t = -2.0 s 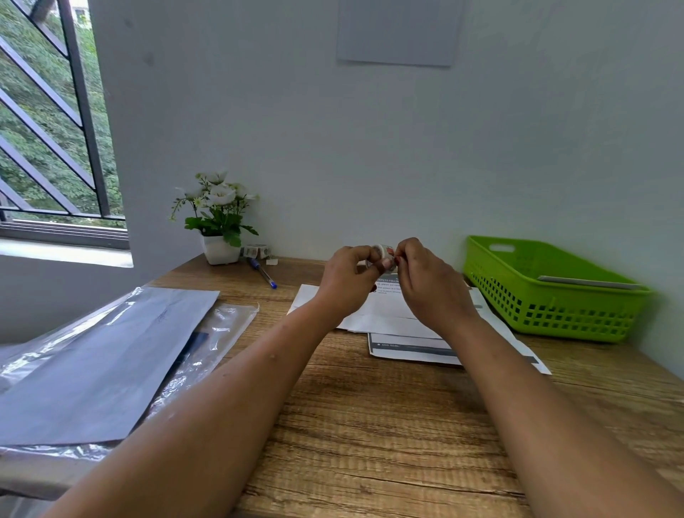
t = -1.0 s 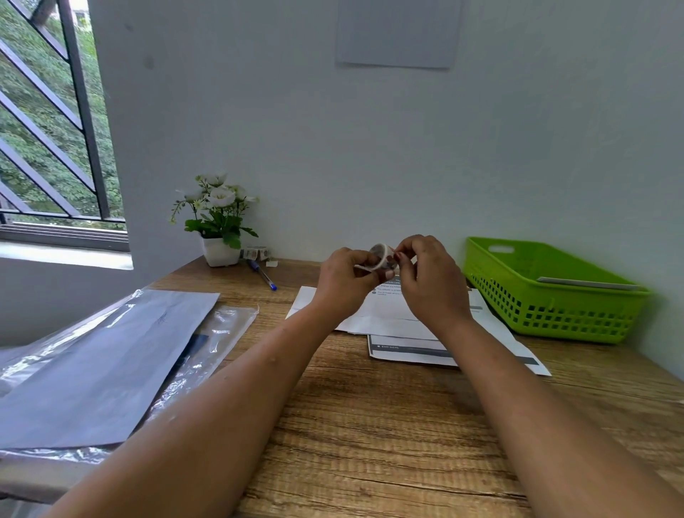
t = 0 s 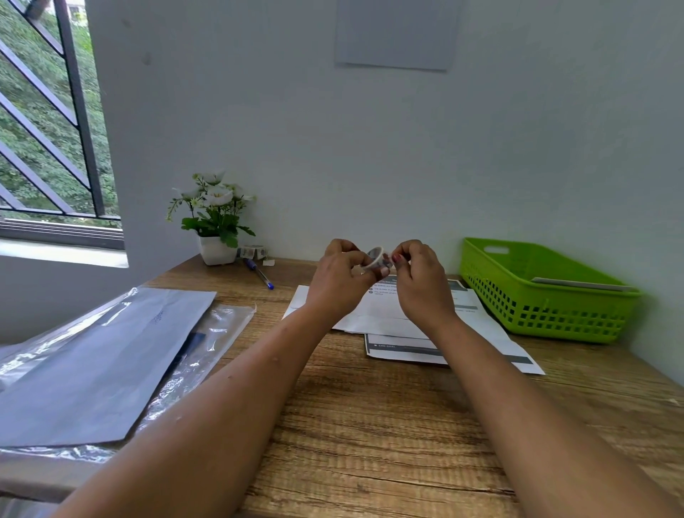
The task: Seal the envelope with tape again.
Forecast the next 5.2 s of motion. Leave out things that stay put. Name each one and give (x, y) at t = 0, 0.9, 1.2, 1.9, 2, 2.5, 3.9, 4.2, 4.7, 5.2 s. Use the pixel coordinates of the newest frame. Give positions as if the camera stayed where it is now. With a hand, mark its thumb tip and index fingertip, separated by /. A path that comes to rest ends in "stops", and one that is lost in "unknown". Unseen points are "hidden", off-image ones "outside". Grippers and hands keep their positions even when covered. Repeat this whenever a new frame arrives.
roll of printed sticker tape: (375, 260) (373, 262) (374, 262) (372, 265) (372, 265) (375, 269) (343, 264) (303, 265) (281, 275) (259, 286)
small piece of sticker tape: hidden hidden hidden hidden hidden (400, 259) (440, 260) (424, 261) (429, 266) (434, 292)
left hand: (386, 266)/(373, 268) (384, 262)/(370, 275) (385, 264)/(368, 283) (384, 263)/(370, 286) (385, 262)/(371, 286) (383, 263)/(384, 274) (350, 259)/(354, 265) (312, 262)/(306, 270) (297, 280)/(295, 260) (418, 302)/(420, 288)
right hand: (400, 254)/(393, 255) (399, 253)/(392, 255) (400, 254)/(392, 256) (399, 254)/(391, 256) (399, 253)/(391, 256) (391, 252)/(387, 244) (446, 248)/(442, 250) (432, 251)/(427, 250) (442, 258)/(429, 257) (443, 286)/(431, 270)

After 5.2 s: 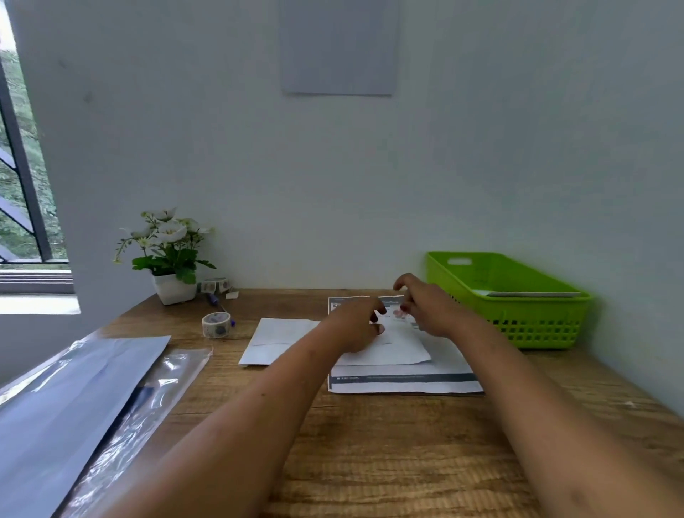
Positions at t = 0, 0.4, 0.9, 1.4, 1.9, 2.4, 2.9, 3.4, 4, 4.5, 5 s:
small piece of sticker tape: (399, 313) (399, 322) (398, 327) hidden hidden hidden hidden hidden hidden (361, 298) (266, 264)
white envelope: (318, 342) (318, 342) (318, 342) (318, 342) (318, 342) (318, 342) (318, 342) (318, 342) (318, 342) (328, 357) (313, 297)
left hand: (383, 326)/(385, 310) (387, 333)/(388, 312) (388, 332)/(391, 316) (383, 332)/(396, 328) (376, 332)/(396, 332) (379, 331)/(393, 327) (379, 331)/(393, 320) (376, 330)/(382, 318) (378, 332)/(356, 313) (330, 294)/(329, 306) (276, 289)/(284, 285)
right hand: (407, 306)/(394, 290) (405, 316)/(394, 298) (402, 315)/(394, 300) (397, 322)/(392, 304) (398, 325)/(408, 310) (401, 333)/(407, 315) (413, 332)/(394, 325) (417, 335)/(397, 330) (426, 338)/(395, 344) (392, 318)/(392, 298) (337, 321)/(341, 298)

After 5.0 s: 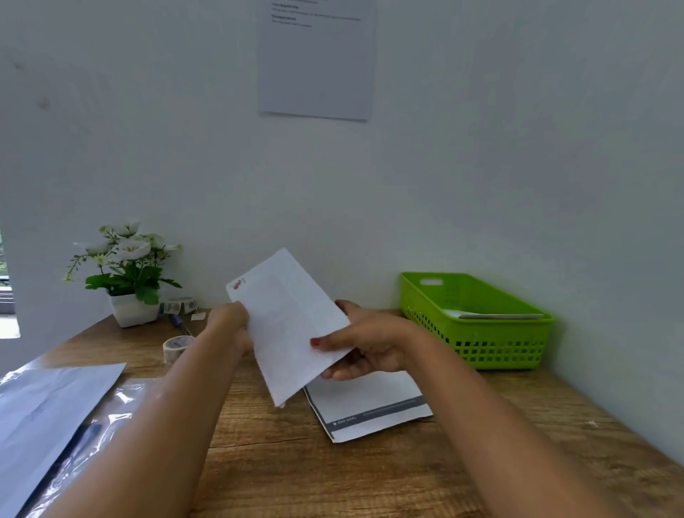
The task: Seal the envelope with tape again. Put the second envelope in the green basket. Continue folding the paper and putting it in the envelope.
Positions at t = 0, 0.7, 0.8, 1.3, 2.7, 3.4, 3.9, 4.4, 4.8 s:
white envelope: (286, 320) (477, 304) (470, 312) (486, 316) stops
printed paper sheet: (363, 393) (377, 372) (377, 373) (367, 394) (347, 367) (337, 373) (334, 383) (345, 357) (340, 357)
left hand: (247, 310)/(256, 306) (374, 364)/(359, 333) (373, 366)/(355, 338) (335, 333)/(311, 320) (312, 316)/(314, 314) (266, 349)/(295, 359) (307, 360)/(305, 356) (297, 327)/(302, 342) (313, 333)/(303, 335)
right hand: (311, 345)/(316, 320) (502, 303)/(512, 300) (503, 313)/(514, 304) (382, 323)/(386, 313) (378, 317)/(351, 305) (405, 357)/(372, 346) (343, 413)/(331, 350) (362, 353)/(355, 326) (354, 353)/(351, 309)

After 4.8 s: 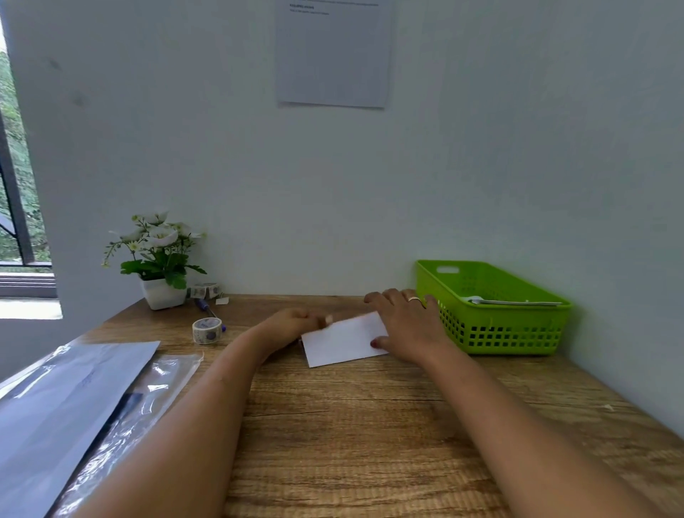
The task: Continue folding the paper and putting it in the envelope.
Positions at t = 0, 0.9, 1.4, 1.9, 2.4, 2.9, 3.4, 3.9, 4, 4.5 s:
printed paper sheet: (358, 337) (360, 341) (373, 354) (362, 321) (380, 345) (381, 346) (381, 349) stops
white envelope: (58, 414) (58, 414) (58, 414) (58, 414) (58, 414) (58, 414) (58, 414) (89, 410) (59, 421) (84, 394)
left hand: (332, 316)/(321, 319) (321, 335)/(336, 322) (325, 328)/(335, 303) (352, 331)/(359, 325) (383, 356)/(357, 327) (383, 355)/(356, 323) (385, 361)/(349, 332) (87, 375)/(59, 362) (46, 405)/outside (89, 378)/(51, 358)
right hand: (371, 336)/(368, 294) (372, 343)/(401, 336) (381, 356)/(402, 343) (366, 347)/(355, 346) (380, 327)/(377, 317) (369, 335)/(381, 323) (416, 392)/(418, 388) (126, 391)/(141, 396) (78, 409)/(105, 415) (90, 403)/(109, 360)

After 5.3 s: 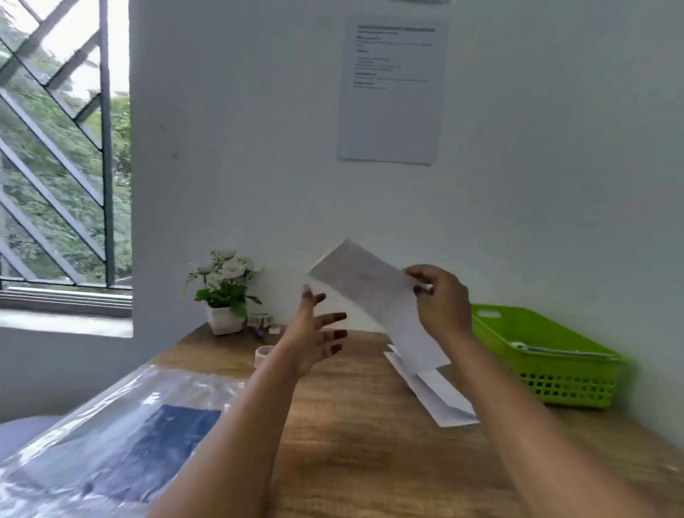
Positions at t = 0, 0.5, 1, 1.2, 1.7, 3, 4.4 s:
printed paper sheet: (436, 393) (436, 393) (436, 393) (436, 393) (436, 396) (445, 378) (431, 399)
white envelope: (383, 299) (345, 365) (352, 369) (354, 371) (364, 369) (356, 362) (350, 357)
left hand: (304, 286)/(328, 297) (340, 365)/(332, 337) (347, 398)/(340, 367) (355, 405)/(346, 367) (381, 401)/(379, 382) (355, 382)/(359, 373) (361, 396)/(378, 381)
right hand: (419, 294)/(400, 277) (389, 353)/(364, 347) (364, 403)/(364, 376) (391, 370)/(391, 351) (412, 394)/(440, 362) (402, 365)/(391, 376) (396, 366)/(408, 377)

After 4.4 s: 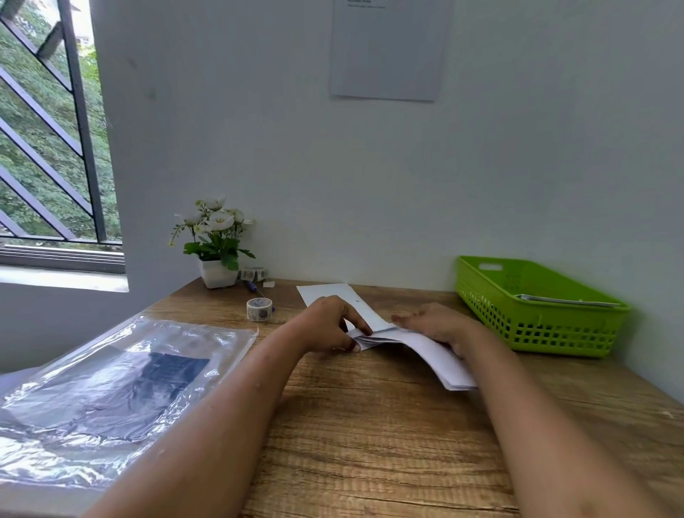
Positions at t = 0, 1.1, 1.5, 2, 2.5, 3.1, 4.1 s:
printed paper sheet: (422, 346) (381, 365) (378, 340) (359, 329) (353, 341) hidden hidden
white envelope: (344, 308) (345, 309) (344, 305) (359, 302) (370, 316) (373, 318) (373, 308)
left hand: (353, 344)/(371, 331) (344, 337)/(368, 320) (344, 325)/(367, 311) (350, 323)/(374, 312) (347, 336)/(378, 330) (354, 329)/(368, 329) (364, 338)/(368, 335)
right hand: (389, 316)/(402, 327) (374, 340)/(387, 333) (388, 339)/(381, 326) (375, 316)/(388, 297) (366, 335)/(368, 323) (366, 358)/(370, 343) (382, 342)/(370, 347)

